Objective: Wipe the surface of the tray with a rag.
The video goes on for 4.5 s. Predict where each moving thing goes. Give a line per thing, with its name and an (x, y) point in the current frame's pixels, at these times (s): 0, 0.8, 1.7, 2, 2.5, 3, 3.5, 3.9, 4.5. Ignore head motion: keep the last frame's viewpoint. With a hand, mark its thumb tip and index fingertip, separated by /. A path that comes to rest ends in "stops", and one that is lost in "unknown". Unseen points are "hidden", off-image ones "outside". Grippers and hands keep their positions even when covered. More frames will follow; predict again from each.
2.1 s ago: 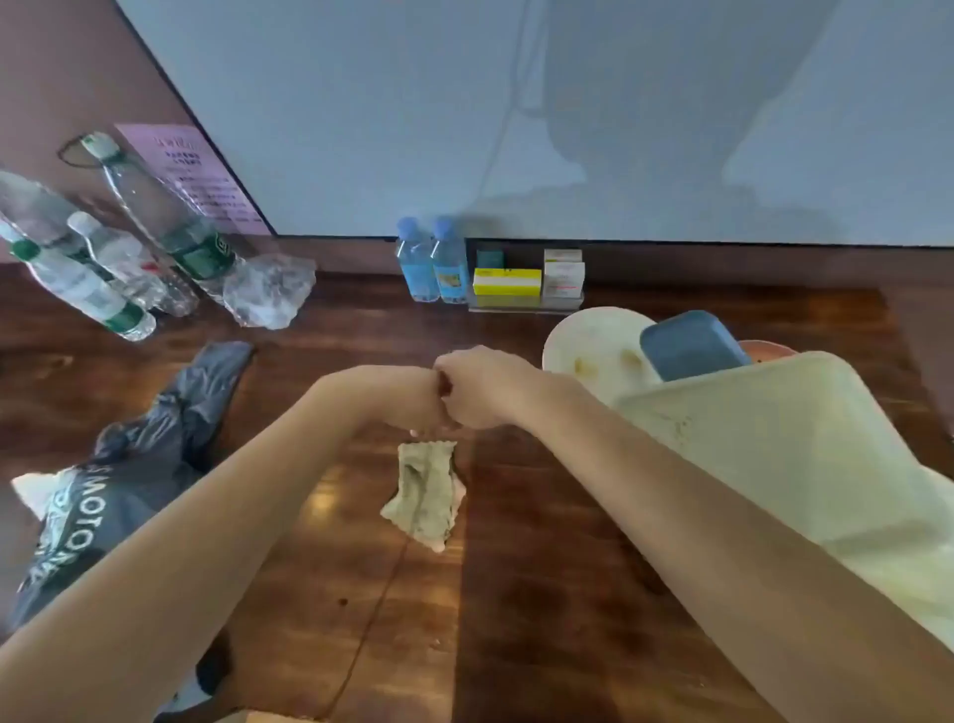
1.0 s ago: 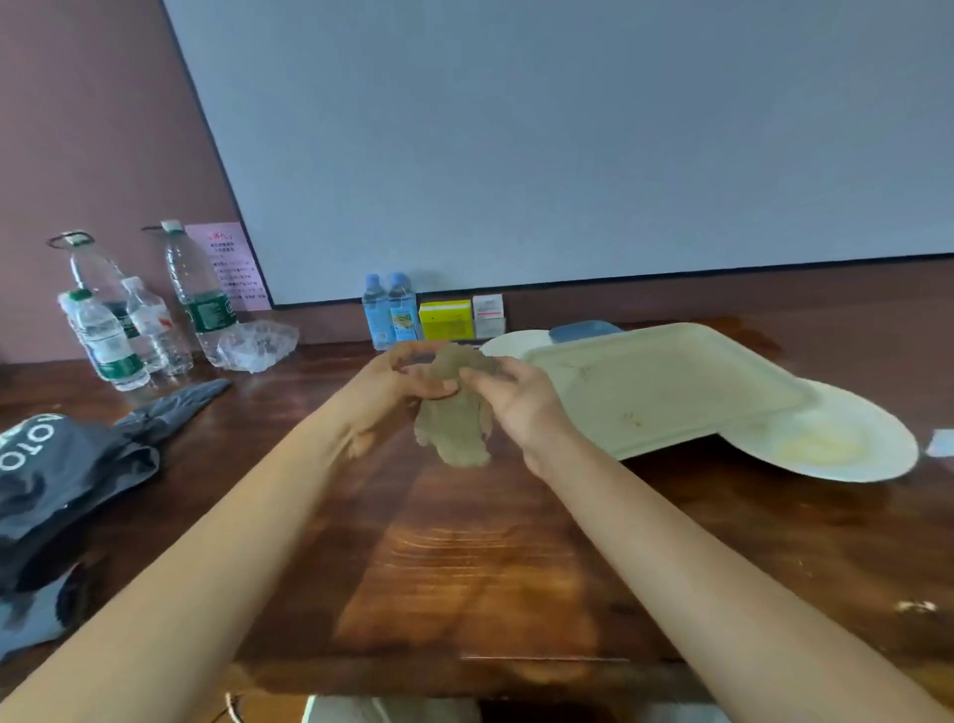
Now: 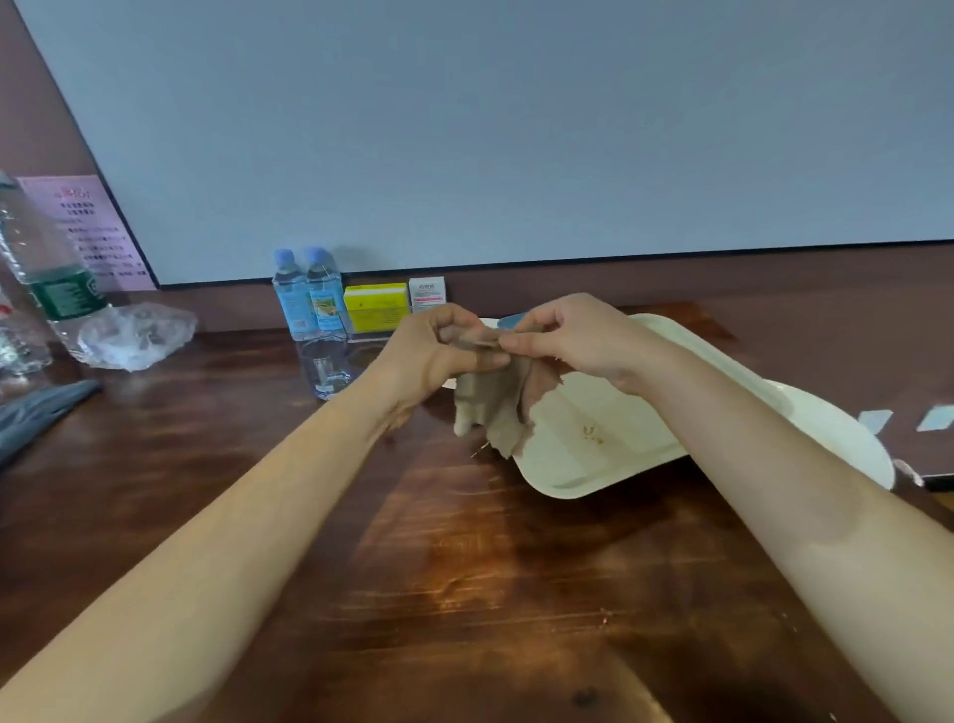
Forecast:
gray-brown rag: (496, 391) (526, 441) (500, 427) (475, 357) (501, 423) (494, 415) (501, 324) (514, 424) (526, 348)
beige rectangular tray: (634, 405) (622, 398) (615, 390) (614, 390) (610, 386) (591, 388) (588, 386) (565, 376) (575, 382)
left hand: (503, 366)/(480, 341) (487, 406)/(485, 438) (470, 404)/(477, 432) (460, 404)/(469, 430) (455, 396)/(471, 412) (450, 392)/(452, 422) (444, 388)/(455, 411) (434, 383)/(451, 386) (436, 386)/(455, 399)
right hand: (501, 339)/(509, 352) (539, 455)/(526, 446) (513, 432)/(493, 418) (484, 363)/(466, 348) (518, 438)/(501, 430) (521, 437)/(497, 424) (541, 340)/(508, 316) (540, 436)/(514, 416) (534, 388)/(544, 361)

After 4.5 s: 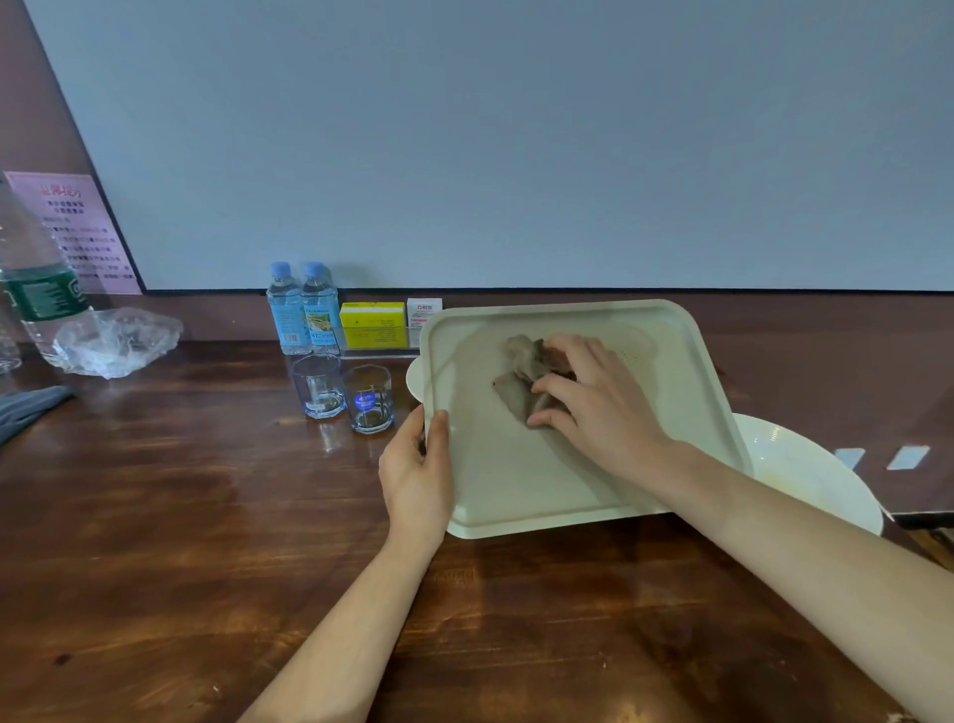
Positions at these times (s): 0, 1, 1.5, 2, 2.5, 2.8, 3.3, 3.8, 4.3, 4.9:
gray-brown rag: (531, 379) (545, 390) (546, 408) (556, 424) (566, 410) (538, 398) (567, 343) (643, 344) (636, 352) (651, 373)
left hand: (437, 412)/(455, 426) (441, 414)/(454, 445) (445, 413)/(464, 418) (445, 413)/(457, 432) (442, 416)/(456, 449) (437, 417)/(453, 410) (433, 413)/(454, 416) (430, 412)/(442, 439) stops
right hand: (535, 418)/(545, 392) (562, 379)/(565, 353) (545, 394)/(562, 375) (547, 397)/(535, 383) (568, 403)/(575, 395) (547, 426)/(523, 391) (561, 379)/(547, 350) (655, 359)/(647, 344) (650, 386)/(626, 343) (670, 402)/(645, 368)

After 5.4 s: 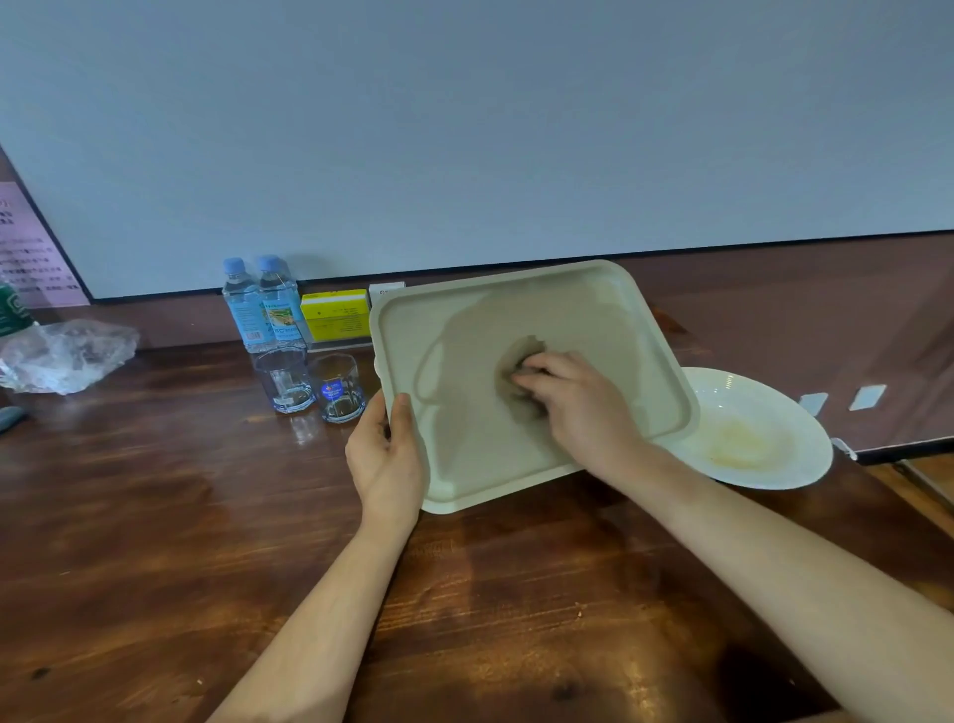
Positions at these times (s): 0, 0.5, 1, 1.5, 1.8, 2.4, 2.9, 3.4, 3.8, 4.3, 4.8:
gray-brown rag: (523, 376) (480, 407) (597, 405) (597, 384) (555, 399) (594, 379) (541, 297) (560, 296) (435, 335) (437, 440) (377, 310)
beige rectangular tray: (525, 380) (519, 379) (515, 383) (499, 364) (492, 363) (491, 356) (510, 350) (526, 362) (561, 381) (534, 364) (572, 357)
left hand: (397, 398)/(418, 395) (398, 399)/(416, 407) (398, 397)/(420, 404) (383, 392)/(405, 403) (383, 389)/(404, 414) (378, 382)/(385, 422) (379, 382)/(397, 408) (387, 382)/(412, 396) (416, 382)/(441, 397) (383, 371)/(412, 398) (411, 370)/(421, 372)
right hand: (539, 398)/(515, 377) (497, 430)/(481, 418) (621, 422)/(598, 404) (627, 404)/(600, 391) (576, 418)/(555, 407) (625, 404)/(596, 394) (562, 312)/(545, 301) (579, 309)/(561, 297) (453, 344)/(429, 333) (463, 451)/(440, 451) (393, 327)/(361, 319)

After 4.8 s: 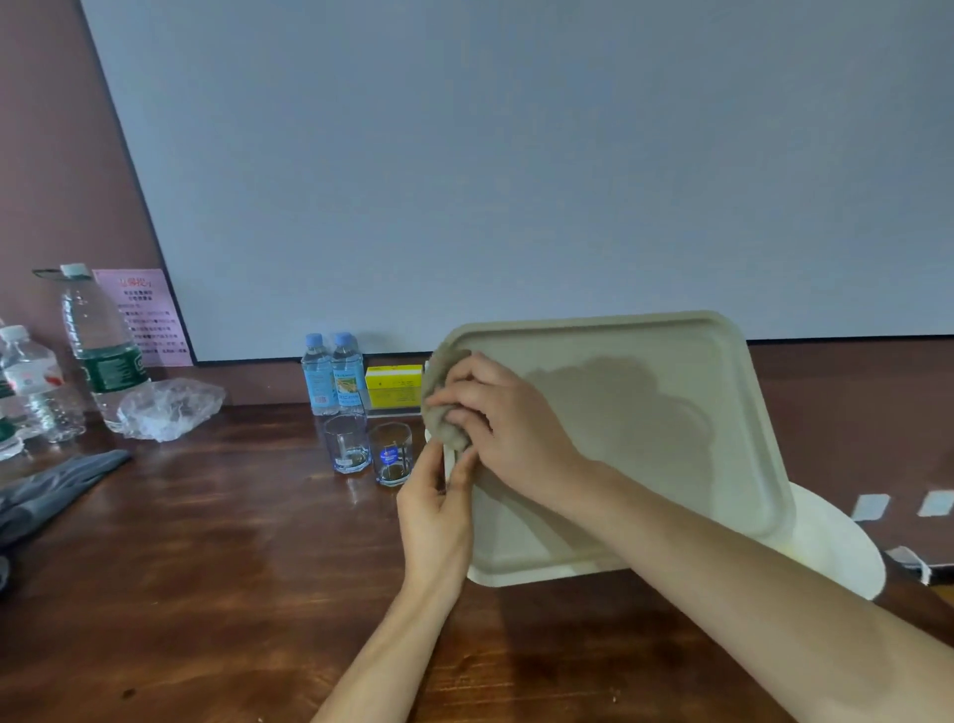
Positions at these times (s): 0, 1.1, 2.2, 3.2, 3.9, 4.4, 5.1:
gray-brown rag: (446, 395) (492, 305) (514, 327) (539, 247) (490, 275) (518, 279) (568, 311)
beige rectangular tray: (608, 444) (552, 417) (542, 417) (508, 441) (533, 448) (498, 429) (501, 399)
left hand: (468, 446)/(476, 448) (412, 420)/(420, 397) (444, 343)/(416, 317) (477, 282)/(460, 311) (427, 340)/(415, 378) (476, 298)/(459, 250) (424, 270)/(417, 270)
right hand: (457, 409)/(433, 402) (501, 300)/(491, 277) (545, 319)/(522, 309) (570, 223)/(541, 204) (506, 261)/(484, 245) (550, 265)/(527, 257) (582, 301)/(583, 284)

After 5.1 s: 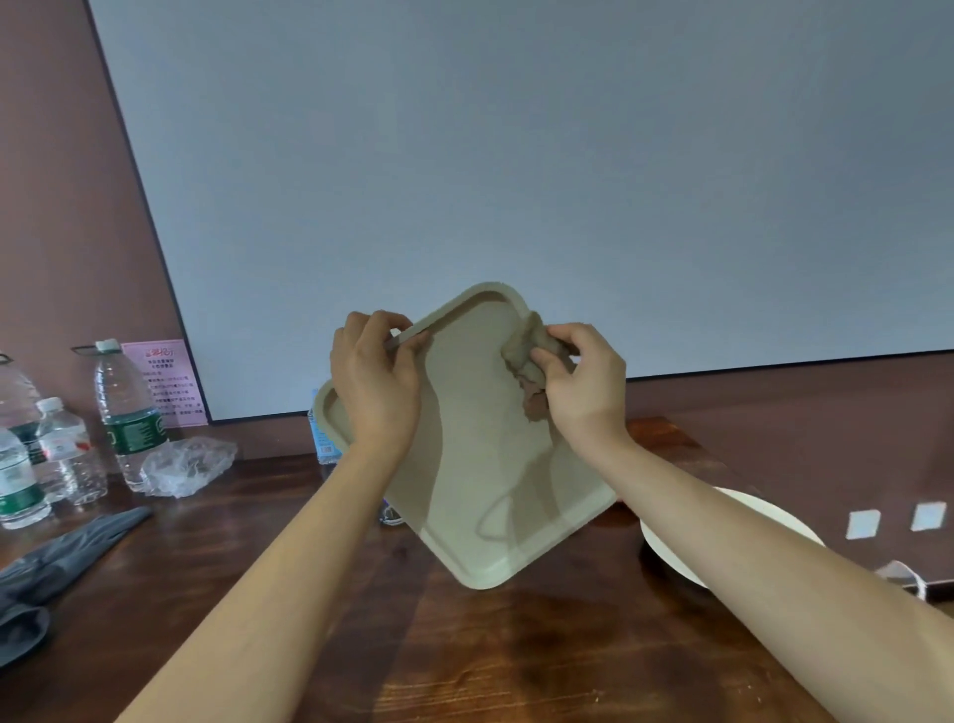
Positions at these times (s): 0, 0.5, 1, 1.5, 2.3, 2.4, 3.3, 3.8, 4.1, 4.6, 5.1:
gray-brown rag: (531, 359) (501, 369) (466, 389) (536, 348) (590, 410) (598, 419) (519, 532) (582, 480) (579, 486) (529, 450) (429, 572)
beige rectangular tray: (480, 435) (471, 452) (456, 460) (470, 471) (460, 481) (457, 476) (446, 451) (455, 450) (459, 489) (487, 527) (511, 533)
left hand: (411, 334)/(406, 334) (373, 386)/(369, 389) (442, 393)/(437, 384) (421, 399)/(420, 394) (418, 387)/(395, 423) (410, 389)/(387, 426) (367, 402)/(358, 433) (359, 462)/(399, 464) (345, 463)/(378, 447) (362, 479)/(425, 476) (374, 496)/(438, 505)
right hand: (541, 350)/(541, 337) (512, 359)/(508, 350) (492, 383)/(474, 376) (558, 343)/(540, 332) (598, 413)/(598, 400) (604, 424)/(603, 410) (523, 525)/(529, 517) (587, 489)/(589, 479) (585, 509)/(578, 495) (543, 444)/(536, 428) (446, 601)/(403, 561)

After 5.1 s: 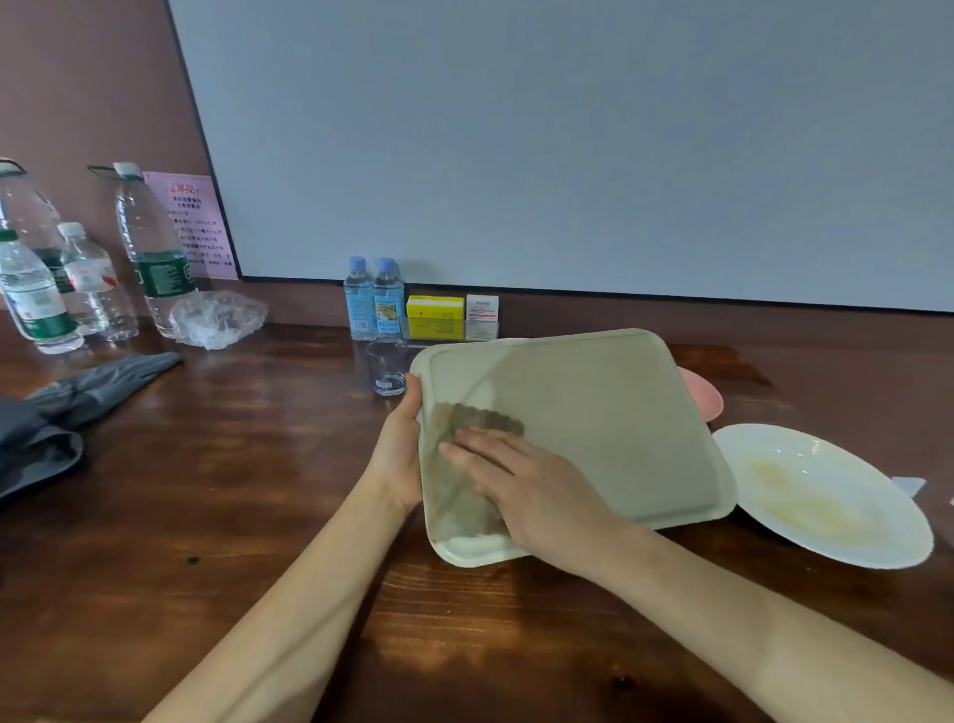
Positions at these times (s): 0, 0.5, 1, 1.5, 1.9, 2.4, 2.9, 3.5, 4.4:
gray-brown rag: (474, 465) (453, 506) (454, 457) (522, 410) (535, 439) (478, 391) (526, 396) (511, 416) (605, 409)
beige rectangular tray: (566, 440) (552, 456) (554, 469) (546, 469) (548, 448) (546, 452) (540, 456) (531, 452) (530, 453)
left hand: (418, 377)/(488, 397) (409, 390)/(471, 410) (409, 393)/(472, 412) (411, 392)/(470, 408) (413, 392)/(472, 404) (403, 392)/(473, 402) (402, 392)/(467, 401) stops
right hand: (488, 496)/(449, 449) (492, 527)/(434, 488) (487, 496)/(438, 436) (536, 428)/(511, 380) (550, 463)/(517, 418) (482, 407)/(472, 370) (525, 408)/(524, 373) (509, 435)/(498, 395) (611, 416)/(607, 401)

